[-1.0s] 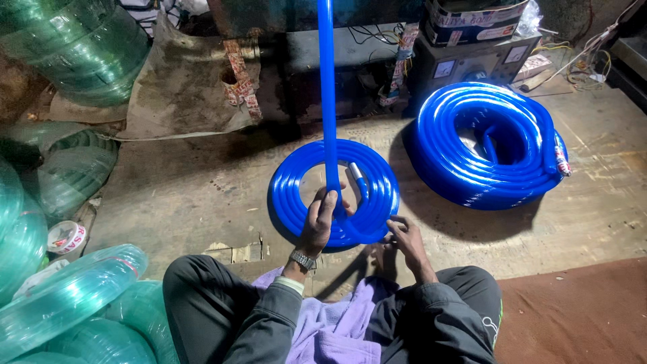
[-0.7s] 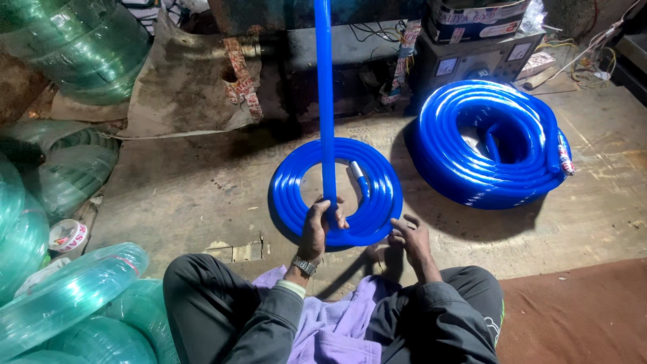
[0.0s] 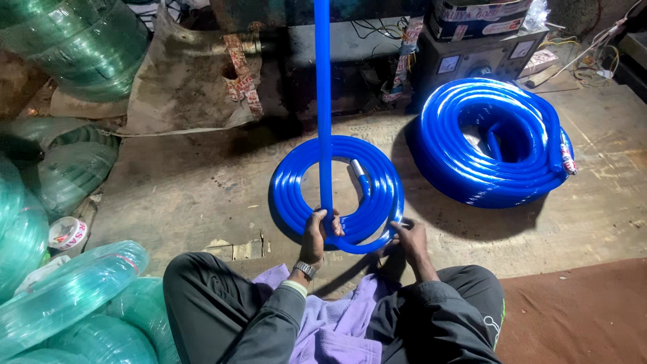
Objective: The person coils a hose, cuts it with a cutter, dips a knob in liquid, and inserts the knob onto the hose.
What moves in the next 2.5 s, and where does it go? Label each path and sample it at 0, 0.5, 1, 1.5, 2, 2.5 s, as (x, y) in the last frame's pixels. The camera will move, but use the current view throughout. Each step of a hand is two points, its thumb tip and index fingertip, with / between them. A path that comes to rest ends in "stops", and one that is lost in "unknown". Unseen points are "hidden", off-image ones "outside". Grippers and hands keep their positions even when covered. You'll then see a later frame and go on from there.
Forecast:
left hand: (326, 211)/(339, 214) (316, 214)/(327, 217) (305, 206)/(317, 215) (305, 208)/(310, 218) (300, 213)/(290, 204) (277, 196)/(269, 186)
right hand: (390, 220)/(401, 218) (380, 228)/(395, 213) (381, 228)/(386, 218) (383, 226)/(386, 221) (375, 231)/(377, 226) (359, 254)/(357, 241)

